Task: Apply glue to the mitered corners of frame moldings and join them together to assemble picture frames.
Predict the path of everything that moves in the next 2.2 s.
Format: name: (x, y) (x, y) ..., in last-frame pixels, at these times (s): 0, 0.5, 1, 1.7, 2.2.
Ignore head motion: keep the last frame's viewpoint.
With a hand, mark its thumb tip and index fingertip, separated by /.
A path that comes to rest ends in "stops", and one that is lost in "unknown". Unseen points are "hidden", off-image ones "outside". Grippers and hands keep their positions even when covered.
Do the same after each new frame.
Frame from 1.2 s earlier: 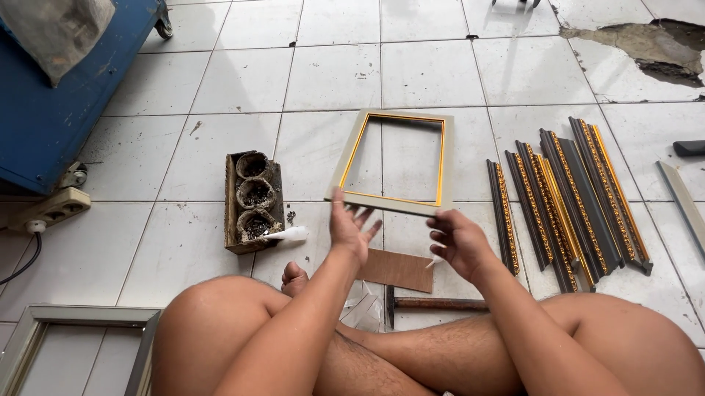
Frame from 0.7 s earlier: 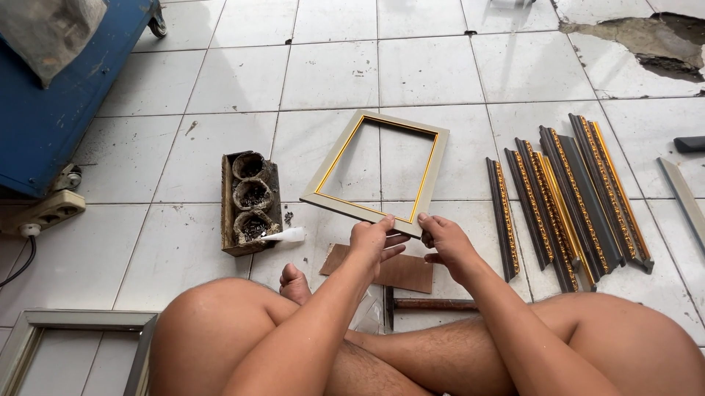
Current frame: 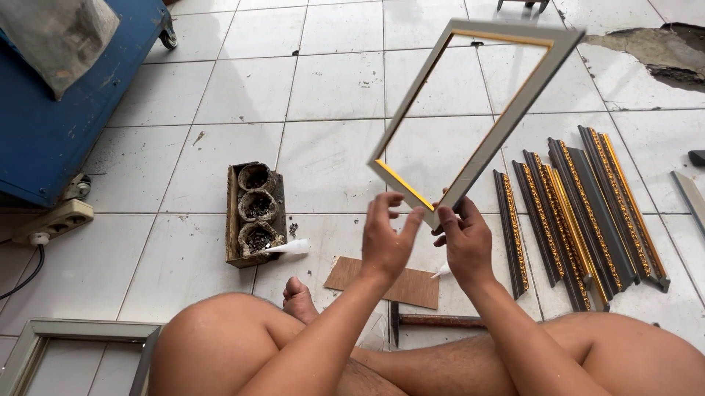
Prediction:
gray picture frame with gold inner trim: (468, 119) (336, 158) (365, 177) (371, 174) (379, 171)
thin brown rectangular board: (382, 282) (382, 282) (377, 281) (382, 256) (379, 255)
left hand: (420, 205)/(400, 197) (370, 210)/(361, 203) (376, 222)/(358, 218) (385, 243)/(373, 218) (393, 271)/(403, 236)
right hand: (443, 207)/(444, 197) (425, 253)/(417, 238) (416, 301)/(409, 266) (422, 271)/(413, 245) (420, 261)/(410, 247)

